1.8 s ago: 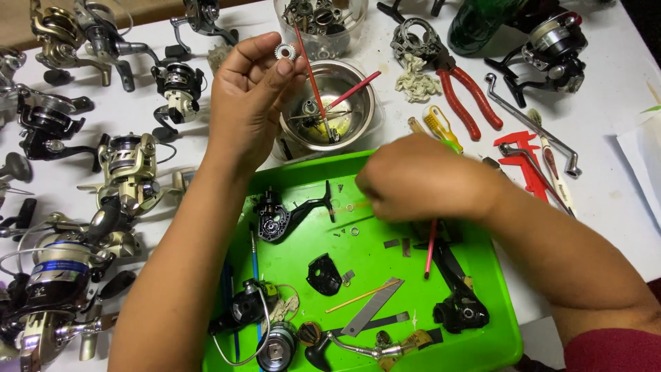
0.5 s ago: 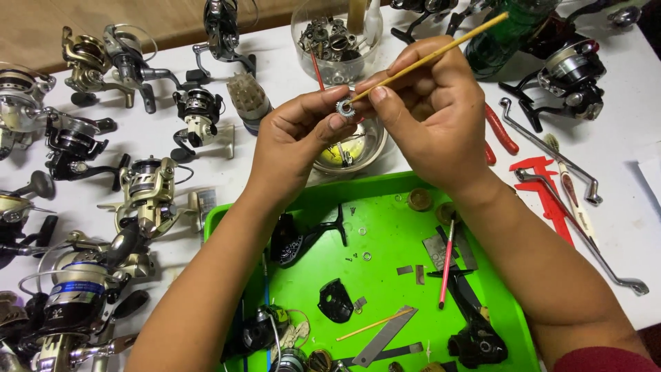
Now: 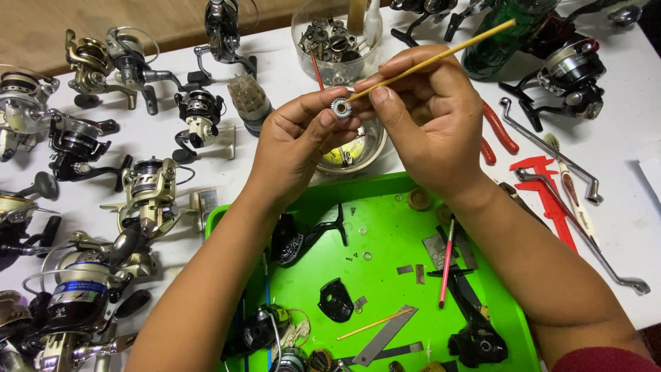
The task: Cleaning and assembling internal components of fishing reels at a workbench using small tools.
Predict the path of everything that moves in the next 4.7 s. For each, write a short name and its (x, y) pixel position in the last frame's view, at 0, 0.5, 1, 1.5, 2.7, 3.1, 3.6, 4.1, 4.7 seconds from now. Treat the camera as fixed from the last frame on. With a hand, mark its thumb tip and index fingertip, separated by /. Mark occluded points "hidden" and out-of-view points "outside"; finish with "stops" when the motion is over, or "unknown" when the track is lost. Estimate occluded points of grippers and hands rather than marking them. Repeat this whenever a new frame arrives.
long thin wooden stick: (430, 62) (423, 76) (424, 79) (428, 82) (429, 82) (420, 87) (421, 87) stops
right hand: (378, 89)/(390, 73) (373, 96)/(380, 90) (372, 99)/(379, 91) (382, 97)/(386, 92) (379, 99)/(384, 95) (370, 106)/(376, 101) (374, 106)/(379, 99) (377, 99)/(381, 93) (376, 98)/(382, 93)

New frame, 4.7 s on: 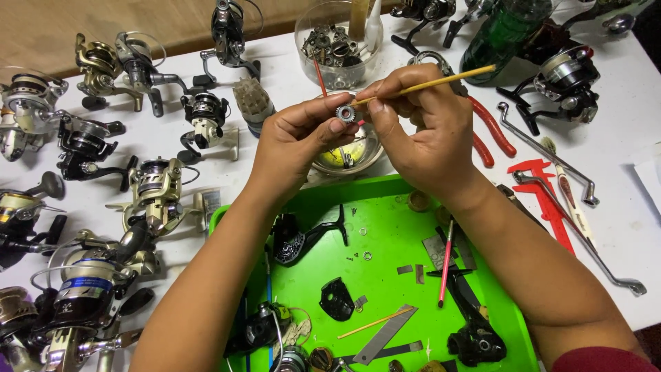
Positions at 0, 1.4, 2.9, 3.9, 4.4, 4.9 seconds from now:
small silver gear: (346, 114) (348, 115) (348, 116) (342, 108) (308, 84) (344, 191)
long thin wooden stick: (422, 86) (415, 87) (417, 92) (427, 62) (369, 222) (369, 247)
left hand: (341, 126)/(345, 98) (341, 125)/(348, 99) (341, 125)/(348, 100) (337, 119)/(341, 94) (302, 87)/(306, 81) (340, 194)/(341, 186)
right hand: (377, 100)/(383, 96) (370, 104)/(374, 99) (372, 106)/(376, 102) (403, 86)/(402, 69) (391, 236)/(369, 231) (365, 234)/(363, 220)

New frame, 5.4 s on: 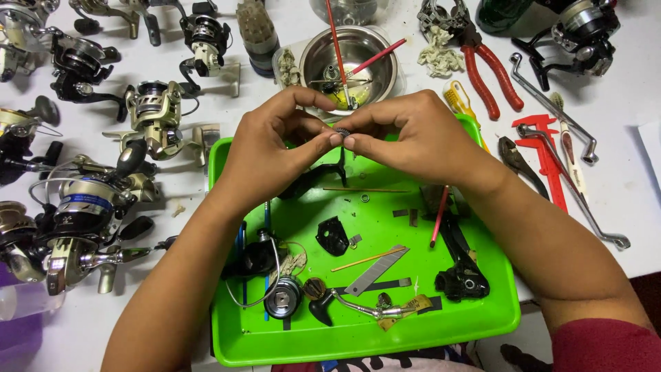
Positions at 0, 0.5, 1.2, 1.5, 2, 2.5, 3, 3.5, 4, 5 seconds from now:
small silver gear: (343, 135) (359, 112) (373, 88) (366, 93) (381, 92) (373, 113) (377, 128) (378, 140) (379, 143) (376, 136)
pink-handled paintbrush: (441, 211) (441, 211) (441, 211) (441, 211) (441, 211) (441, 211) (447, 213) (470, 118) (446, 132) (478, 98)
left hand: (338, 138)/(332, 110) (330, 159)/(335, 148) (288, 176)/(280, 155) (319, 134)/(328, 99) (382, 108)/(387, 78) (372, 126)/(378, 101) (372, 138)/(381, 119) (372, 152)/(382, 130) (374, 154)/(383, 138) (366, 144)/(380, 127)
right hand: (344, 144)/(334, 130) (357, 115)/(364, 110) (368, 94)/(371, 84) (370, 94)/(361, 72) (386, 86)/(399, 71) (461, 185)/(437, 190) (453, 193)/(454, 198) (457, 121)/(451, 122) (433, 135)/(430, 135) (456, 109)/(456, 103)

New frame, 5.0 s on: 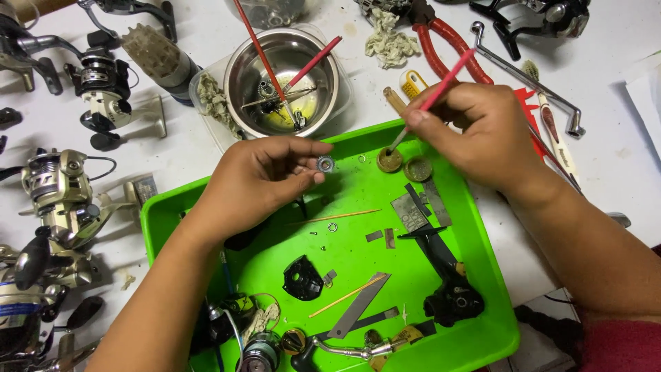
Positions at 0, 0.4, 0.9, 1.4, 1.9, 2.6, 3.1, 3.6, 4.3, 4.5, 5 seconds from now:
pink-handled paintbrush: (432, 100) (436, 118) (409, 156) (406, 160) (407, 164) (409, 155) (405, 154) (409, 157) (409, 159) (412, 147) (413, 156)
left hand: (315, 176)/(328, 151) (321, 179)/(330, 153) (322, 178)/(332, 151) (323, 179)/(331, 150) (319, 174)/(330, 149) (321, 173)/(325, 147) (319, 170)/(329, 150) (320, 167)/(328, 150) (316, 166)/(326, 141) (313, 166)/(323, 140) (310, 158)/(322, 147)
right hand: (408, 119)/(408, 110) (409, 132)/(401, 126) (380, 163)/(377, 156) (378, 164)/(370, 157) (380, 167)/(371, 162) (380, 159)/(376, 150) (378, 160)/(373, 148) (379, 162)/(376, 156) (378, 162)/(372, 160) (386, 152)/(383, 140) (387, 158)/(382, 146)

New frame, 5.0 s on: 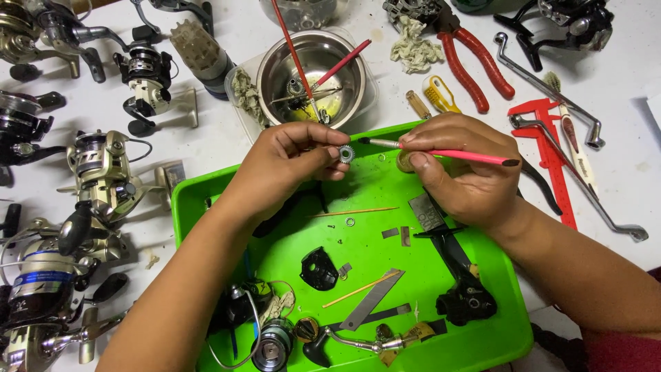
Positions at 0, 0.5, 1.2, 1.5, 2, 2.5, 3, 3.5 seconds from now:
pink-handled paintbrush: (439, 152) (425, 159) (426, 159) (430, 156) (430, 156) (423, 158) (421, 162) (424, 166)
left hand: (336, 152)/(347, 142) (334, 149)/(342, 141) (343, 166)/(352, 136) (341, 160)/(352, 136) (341, 159)/(351, 137) (341, 159)/(351, 131) stops
right hand: (414, 153)/(409, 142) (403, 160)/(395, 154) (404, 159)/(397, 153) (407, 156)/(399, 148) (407, 155)/(399, 146) (401, 157)/(396, 148) (400, 162)/(393, 155) (401, 163)/(395, 160)

